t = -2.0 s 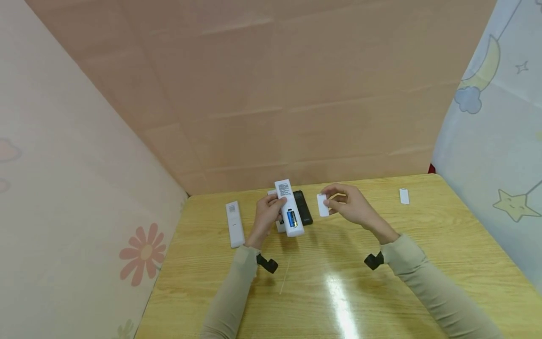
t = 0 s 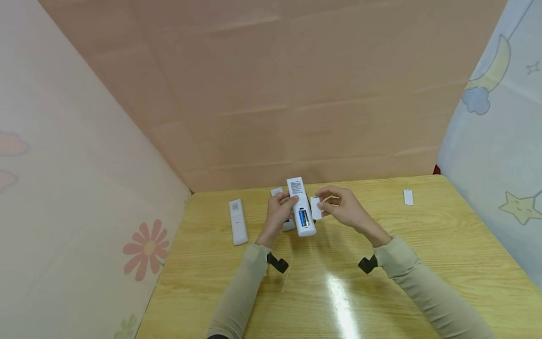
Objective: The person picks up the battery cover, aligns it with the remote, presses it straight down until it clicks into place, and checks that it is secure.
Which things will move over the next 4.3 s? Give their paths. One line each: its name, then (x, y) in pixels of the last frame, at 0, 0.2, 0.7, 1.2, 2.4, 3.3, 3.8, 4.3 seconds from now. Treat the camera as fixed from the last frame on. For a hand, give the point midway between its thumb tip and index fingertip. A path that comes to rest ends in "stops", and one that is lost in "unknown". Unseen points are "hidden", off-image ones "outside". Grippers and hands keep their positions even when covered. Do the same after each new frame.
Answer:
wide white battery cover: (316, 208) (314, 209) (313, 212) (312, 212) (309, 219) stops
right hand: (322, 202) (321, 203) (318, 205) (317, 206) (315, 212) stops

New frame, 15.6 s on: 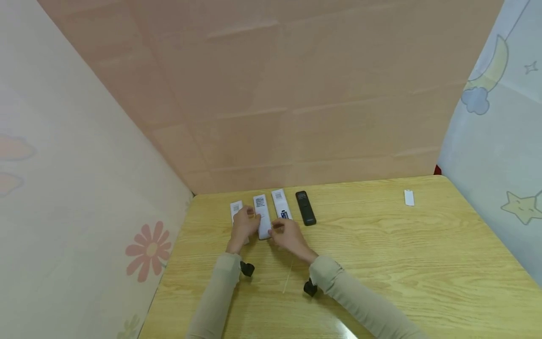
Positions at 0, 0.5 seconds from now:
right hand: (273, 230) (295, 216)

